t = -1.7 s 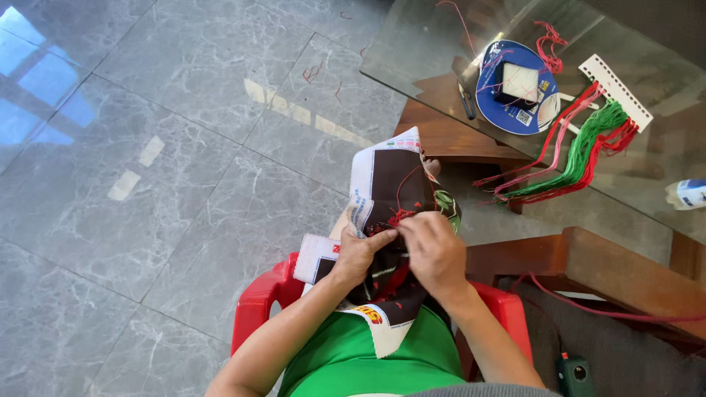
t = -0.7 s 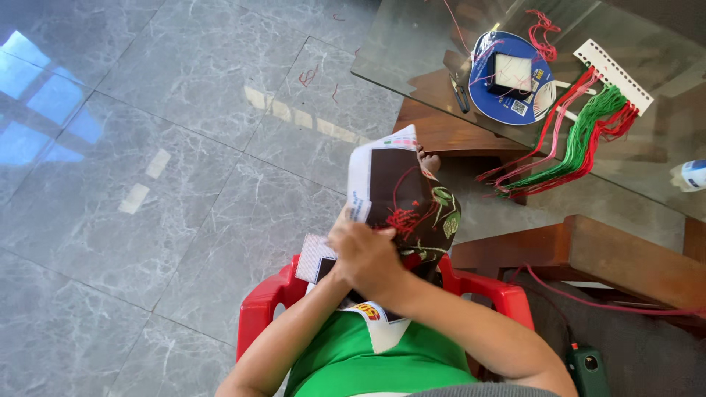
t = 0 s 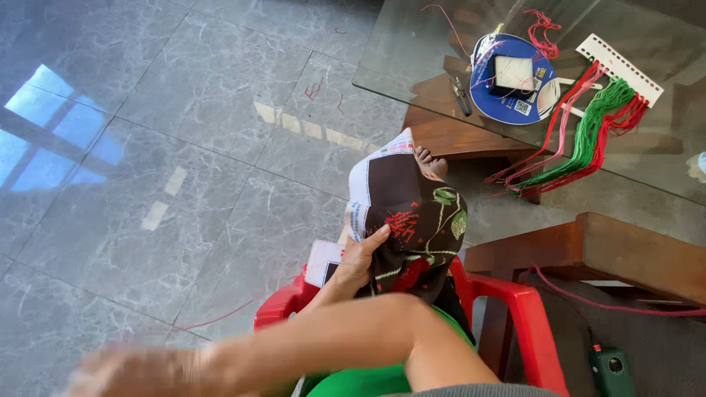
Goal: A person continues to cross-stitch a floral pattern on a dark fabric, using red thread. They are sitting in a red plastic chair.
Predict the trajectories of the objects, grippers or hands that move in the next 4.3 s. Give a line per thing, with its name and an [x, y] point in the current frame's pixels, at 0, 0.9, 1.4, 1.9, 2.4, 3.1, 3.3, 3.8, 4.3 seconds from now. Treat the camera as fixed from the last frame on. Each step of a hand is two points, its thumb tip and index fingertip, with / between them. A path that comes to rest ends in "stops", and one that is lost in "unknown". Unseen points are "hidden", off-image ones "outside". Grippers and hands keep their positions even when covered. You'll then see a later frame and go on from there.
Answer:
dark cross-stitch fabric with white border: [399, 226] [393, 235] stops
needle with red thread: hidden [390, 212] [405, 218] [408, 234] [419, 223] [403, 228] stops
left hand: [389, 228]/[369, 205] [398, 223]/[385, 209] stops

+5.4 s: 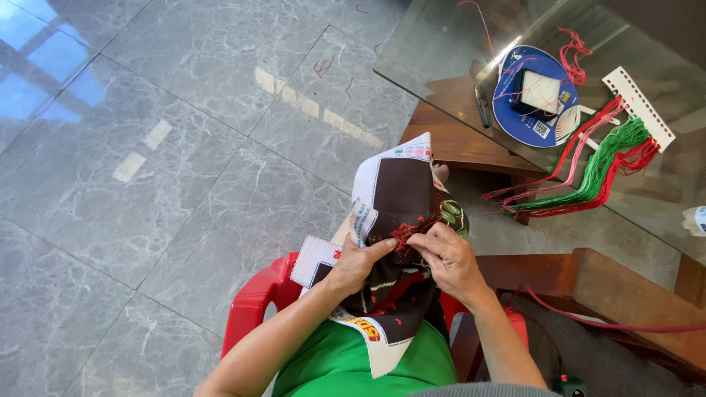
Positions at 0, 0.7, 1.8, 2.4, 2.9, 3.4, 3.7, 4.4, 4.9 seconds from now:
needle with red thread: [406, 241] [409, 244] [409, 235] [374, 269] [424, 303] [485, 344] [422, 234] [404, 253] [420, 241]
left hand: [405, 237]/[395, 226] [408, 240]/[400, 226] [408, 239]/[395, 225] [395, 236]/[382, 211] [396, 216]/[387, 206] [400, 226]/[390, 214] [403, 233]/[394, 221] [398, 228]/[391, 217] [399, 226]/[390, 212]
right hand: [416, 241]/[405, 241] [417, 243]/[405, 244] [416, 242]/[413, 235] [361, 290]/[357, 295] unknown

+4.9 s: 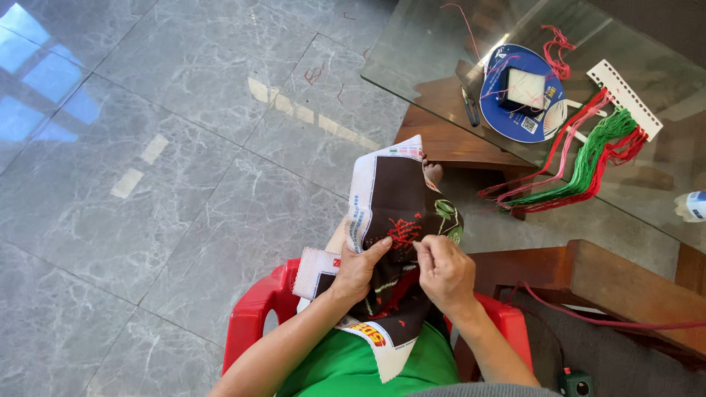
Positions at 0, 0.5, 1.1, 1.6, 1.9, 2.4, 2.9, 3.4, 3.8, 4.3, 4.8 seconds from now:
needle with red thread: [416, 243] [394, 262] [400, 247] stops
left hand: [394, 230]/[384, 216] [387, 238]/[374, 218] [391, 232]/[381, 219] [395, 236]/[384, 221] [402, 244]/[387, 228] [402, 245]/[386, 228] [404, 245]/[388, 227] [406, 247]/[392, 228] [396, 229]/[385, 216] [394, 229]/[383, 222] [395, 238]/[385, 232]
right hand: [415, 242]/[422, 250] [398, 268]/[394, 262] [403, 251]/[400, 247] [404, 250]/[400, 245] [404, 250]/[400, 247] [406, 252]/[401, 249] [407, 251]/[402, 249] [408, 251]/[402, 252] [410, 251]/[401, 248] [404, 252]/[397, 249] [403, 255]/[397, 253]

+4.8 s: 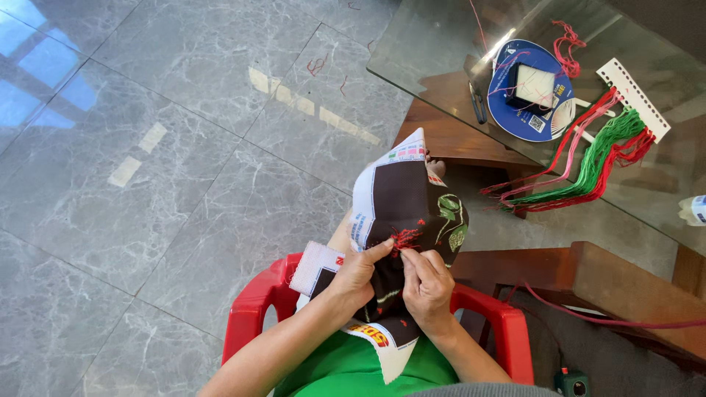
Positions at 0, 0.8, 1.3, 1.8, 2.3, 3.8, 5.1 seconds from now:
needle with red thread: [402, 249] [402, 250] [401, 251] [410, 254] [404, 235] [537, 97] [401, 241]
left hand: [398, 237]/[388, 230] [396, 235]/[386, 223] [399, 238]/[389, 230] [402, 239]/[389, 223] [409, 246]/[395, 230] [401, 232]/[390, 219] [391, 226]/[381, 215]
right hand: [407, 254]/[400, 252] [406, 255]/[400, 251] [405, 255]/[401, 252] [413, 256]/[415, 258] [403, 241]/[407, 234] outside [404, 245]/[401, 241]

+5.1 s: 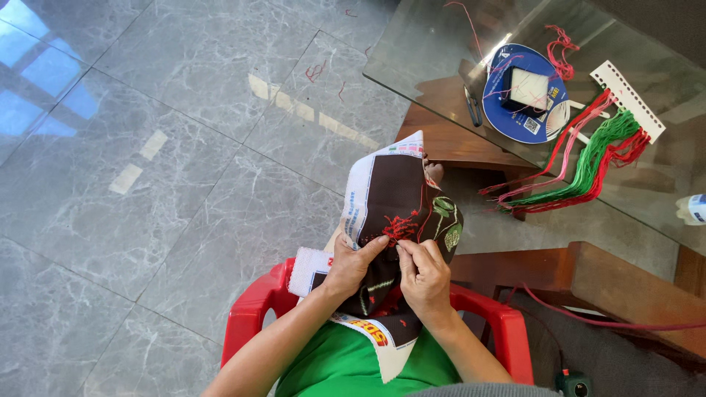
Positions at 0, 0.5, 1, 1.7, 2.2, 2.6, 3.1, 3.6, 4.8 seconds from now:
needle with red thread: [398, 243] [398, 242] [399, 241] [399, 242] [397, 245] [397, 245] [396, 246] [396, 245] [388, 221]
left hand: [387, 227]/[378, 216] [387, 231]/[379, 217] [397, 239]/[386, 220] [394, 229]/[382, 218] [389, 231]/[379, 220] [394, 234]/[384, 223] [393, 236]/[383, 224] [392, 234]/[382, 223] [399, 244]/[388, 234]
right hand: [401, 246]/[398, 243] [402, 246]/[397, 242] [403, 246]/[398, 244] [404, 245]/[400, 244] [401, 248]/[396, 246] [401, 247]/[397, 248] [400, 247]/[397, 249] [398, 246]/[397, 246] [391, 221]/[396, 225]

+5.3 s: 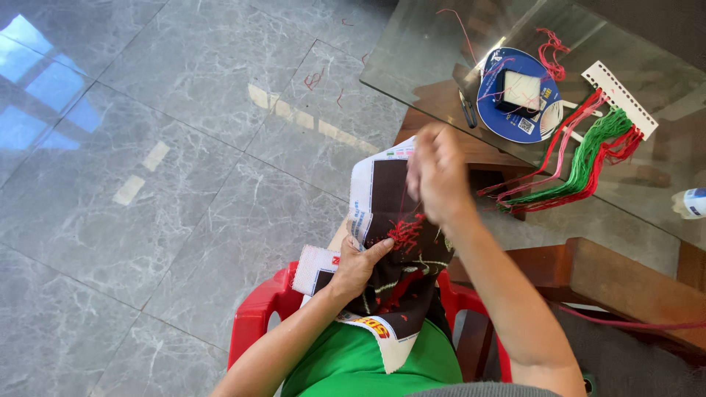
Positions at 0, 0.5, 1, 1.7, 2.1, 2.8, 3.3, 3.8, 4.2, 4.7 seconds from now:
needle with red thread: [415, 182] [560, 126] [426, 189] [536, 243] [406, 247] [397, 242] stops
left hand: [398, 233]/[388, 229] [393, 242]/[387, 228] [387, 237]/[376, 218] [382, 235]/[369, 211] [389, 228]/[380, 221] [388, 232]/[380, 221] [391, 241]/[380, 226] [392, 246]/[388, 235] [388, 229]/[379, 219] [388, 229]/[378, 219]
right hand: [427, 135]/[420, 142] outside [437, 205]/[432, 200] [677, 223]/[682, 204] [407, 253]/[402, 250] [400, 248]/[397, 243] [401, 244]/[399, 244] [402, 243]/[397, 244] [399, 243]/[394, 241] [400, 243]/[393, 239]

